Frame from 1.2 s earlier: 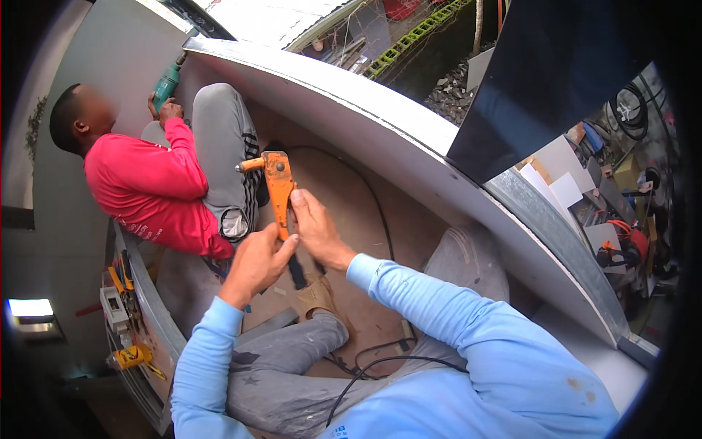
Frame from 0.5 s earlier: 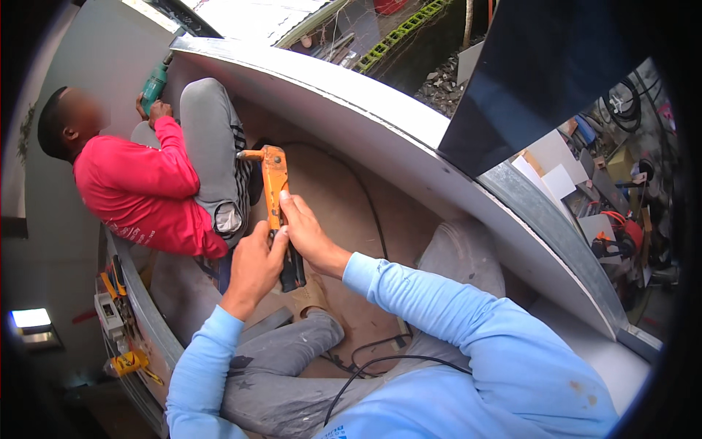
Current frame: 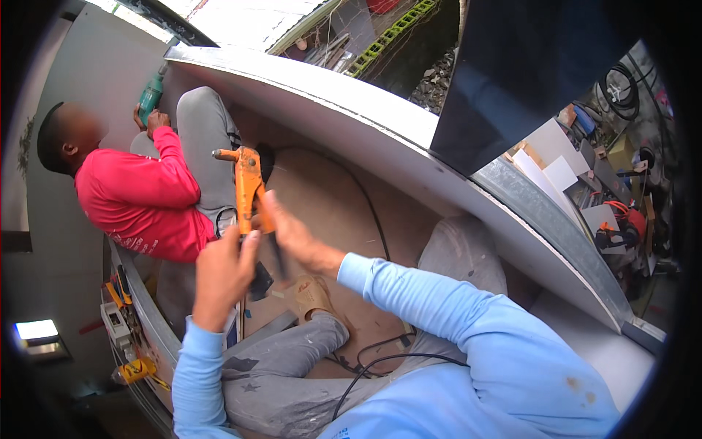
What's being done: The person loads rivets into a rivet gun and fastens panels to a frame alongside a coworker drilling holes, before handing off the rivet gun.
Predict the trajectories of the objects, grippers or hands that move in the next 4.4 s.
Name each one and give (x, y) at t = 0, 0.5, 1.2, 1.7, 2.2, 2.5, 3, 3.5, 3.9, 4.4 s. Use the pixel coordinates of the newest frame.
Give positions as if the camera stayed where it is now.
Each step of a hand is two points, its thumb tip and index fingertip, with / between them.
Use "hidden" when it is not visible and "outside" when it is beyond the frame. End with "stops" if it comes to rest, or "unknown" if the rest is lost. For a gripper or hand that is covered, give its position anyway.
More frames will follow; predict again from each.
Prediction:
orange hand rivet gun: (251, 200) (274, 200) (259, 201) (258, 206) (264, 195) (267, 198) (244, 214) (202, 185) (146, 118) (146, 118)
small silver blind rivet: hidden (252, 242) (262, 237) (258, 231) (260, 224) (237, 201) (192, 182) (139, 186) (133, 183) (177, 174)
left hand: (251, 236)/(238, 242) (248, 226)/(268, 222) (262, 226)/(249, 199) (259, 224)/(262, 210) (261, 218)/(266, 219) (241, 202)/(244, 202) (187, 180)/(187, 180) (139, 182)/(139, 175) (132, 180)/(137, 179) (172, 173)/(184, 190)
right hand: (257, 201)/(254, 208) (263, 204)/(272, 203) (260, 227)/(266, 204) (261, 226)/(269, 209) (264, 192)/(273, 198) (278, 178)/(274, 199) (259, 191)/(257, 209) (241, 200)/(245, 182) (245, 198)/(246, 199) (246, 190)/(244, 197)

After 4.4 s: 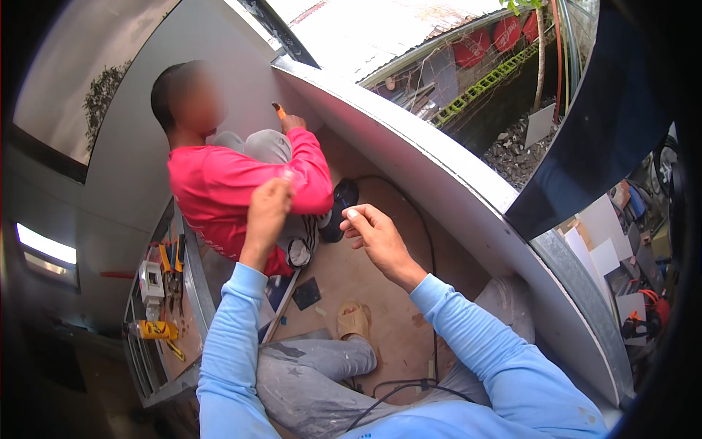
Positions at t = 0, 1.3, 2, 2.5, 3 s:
small silver blind rivet: (288, 176) (346, 210) hidden hidden hidden
left hand: (285, 174)/(290, 192) (344, 209)/(347, 194) (423, 378)/(417, 367) (414, 354)/(408, 344) (407, 348)/(417, 333)
right hand: (350, 210)/(343, 215) (349, 211)/(346, 211) (347, 217)/(347, 213) (361, 223)/(357, 222) (354, 275)/(358, 273)

